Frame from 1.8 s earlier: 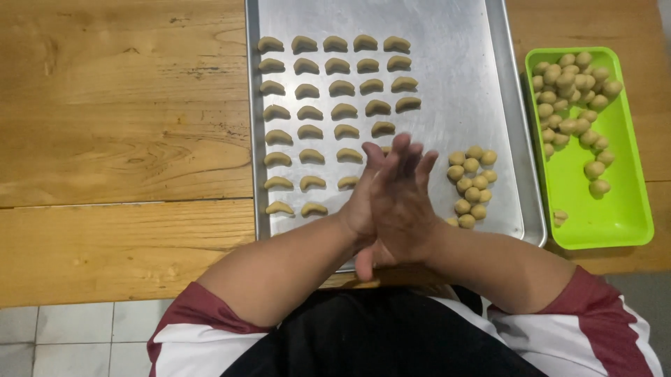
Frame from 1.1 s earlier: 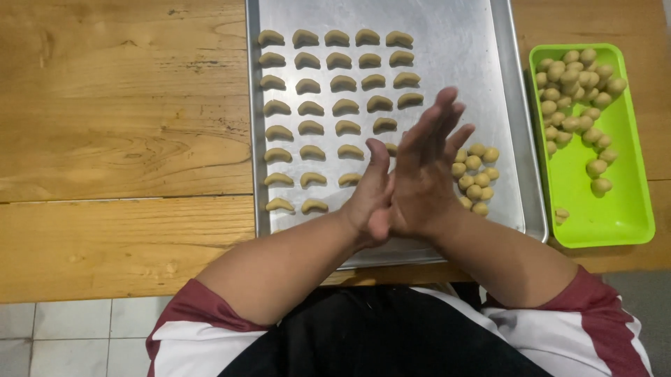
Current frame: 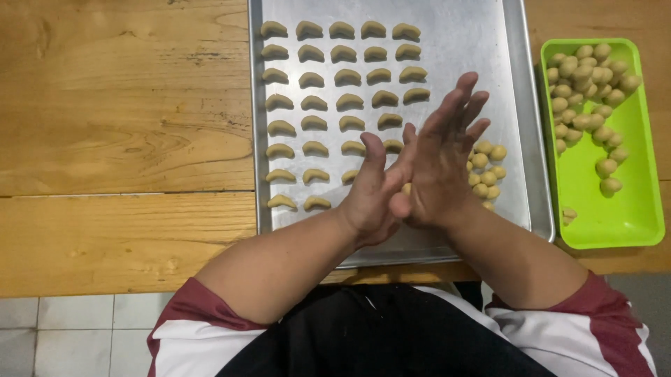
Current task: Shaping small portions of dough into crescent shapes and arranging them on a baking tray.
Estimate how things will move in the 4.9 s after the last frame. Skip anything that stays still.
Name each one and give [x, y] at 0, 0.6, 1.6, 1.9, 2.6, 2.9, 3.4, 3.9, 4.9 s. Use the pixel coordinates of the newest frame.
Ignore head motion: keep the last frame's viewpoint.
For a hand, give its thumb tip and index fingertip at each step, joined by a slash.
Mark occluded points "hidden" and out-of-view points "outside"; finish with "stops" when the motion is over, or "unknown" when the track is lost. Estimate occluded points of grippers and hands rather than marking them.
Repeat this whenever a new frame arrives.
small dough piece: [407, 188] hidden [390, 207] [395, 196] [385, 183] [387, 187] [402, 175] [413, 166] [394, 172]
left hand: [357, 138]/[424, 126] [355, 143]/[425, 118] [357, 148]/[435, 117] [355, 146]/[423, 113] [329, 122]/[406, 111] [342, 123]/[399, 104] [405, 149]/[389, 105] [350, 110]/[341, 92] [359, 113]/[347, 96]
right hand: [396, 207]/[449, 103] [385, 253]/[419, 139] [395, 242]/[423, 121] [400, 232]/[407, 116] [402, 188]/[420, 138] [390, 191]/[388, 175] [403, 174]/[402, 191] [418, 170]/[418, 156] [465, 157]/[466, 134]

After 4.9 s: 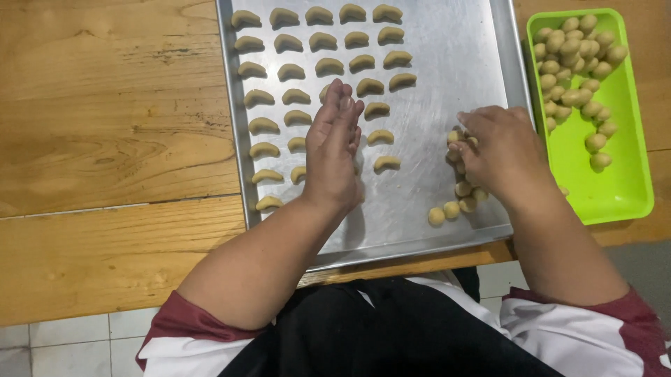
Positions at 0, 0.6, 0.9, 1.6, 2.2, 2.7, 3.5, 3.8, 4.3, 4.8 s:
small dough piece: [455, 136] [447, 141] [368, 183] hidden hidden hidden hidden hidden hidden hidden
left hand: [347, 104]/[333, 85] [362, 106]/[357, 86] [367, 109]/[401, 102] [325, 117]/[415, 108] [329, 127]/[397, 100] [337, 165]/[392, 119] [346, 205]/[399, 115] [339, 169]/[393, 106] [343, 191]/[394, 120] [331, 138]/[415, 96]
right hand: [459, 143]/[459, 118] [443, 152]/[453, 134] [370, 182]/[371, 170] [350, 251]/[370, 133] [379, 199]/[426, 74] [364, 249]/[387, 121] [366, 244]/[398, 115] [384, 210]/[421, 84] [383, 193]/[418, 77] [385, 203]/[416, 85]

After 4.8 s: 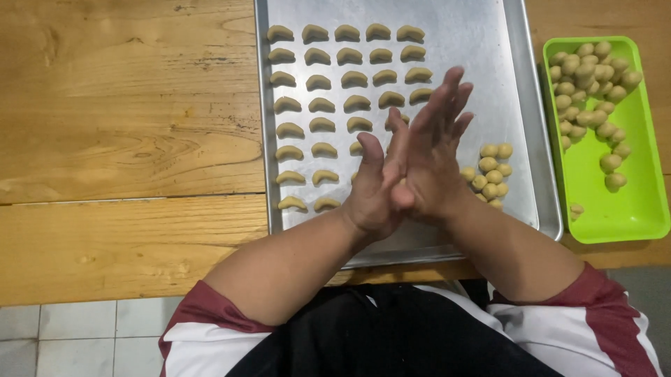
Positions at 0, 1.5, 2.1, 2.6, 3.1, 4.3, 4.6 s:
small dough piece: hidden hidden [394, 175] [407, 182] [421, 172] [430, 119] [430, 119]
small dough piece: [489, 152] [489, 152] [489, 152] [489, 152] [489, 152] [485, 151] [462, 152]
left hand: [359, 140]/[437, 107] [360, 130]/[425, 97] [338, 117]/[406, 102] [395, 138]/[403, 86] [402, 149]/[385, 92] [371, 113]/[371, 96] [383, 113]/[405, 102]
right hand: [405, 204]/[439, 97] [393, 234]/[406, 123] [403, 189]/[414, 155] [408, 186]/[404, 173] [422, 174]/[421, 161] [486, 155]/[487, 143] [453, 158]/[462, 136]

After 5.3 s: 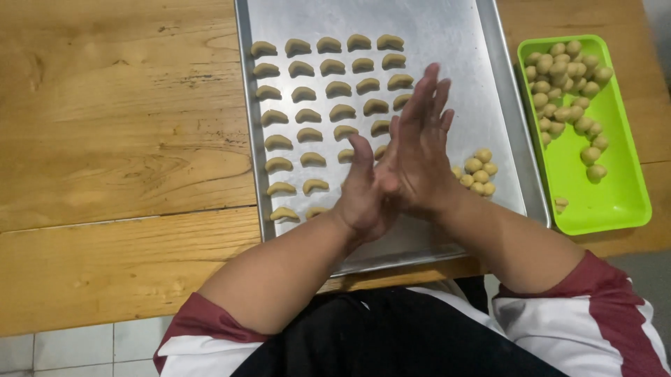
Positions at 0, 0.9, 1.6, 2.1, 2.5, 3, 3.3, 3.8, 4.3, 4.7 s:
small dough piece: hidden hidden hidden hidden hidden hidden [391, 194] [390, 189] [389, 184] [406, 192]
left hand: [344, 151]/[406, 109] [341, 134]/[423, 104] [362, 165]/[401, 127] [349, 141]/[408, 114] [347, 147]/[419, 111] [347, 150]/[415, 116] [344, 147]/[394, 113] [345, 145]/[421, 112] [331, 133]/[393, 108] [380, 153]/[392, 103]
right hand: [376, 211]/[409, 97] [360, 273]/[385, 154] [359, 243]/[412, 118] [379, 231]/[410, 109] [392, 204]/[410, 100] [381, 251]/[407, 133] [386, 218]/[420, 109] [376, 242]/[398, 127] [390, 204]/[402, 170] [399, 197]/[395, 183]

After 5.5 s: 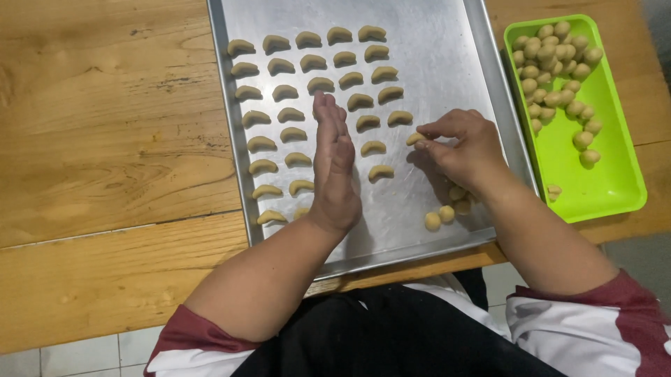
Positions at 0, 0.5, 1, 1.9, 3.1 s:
left hand: [342, 140]/[319, 96] [347, 135]/[332, 104] [345, 127]/[364, 102] [320, 129]/[400, 112] [329, 139]/[395, 114]
right hand: [422, 142]/[423, 125] [408, 146]/[409, 132] [445, 173]/[447, 158] [337, 258]/[344, 141] [359, 263]/[378, 149]

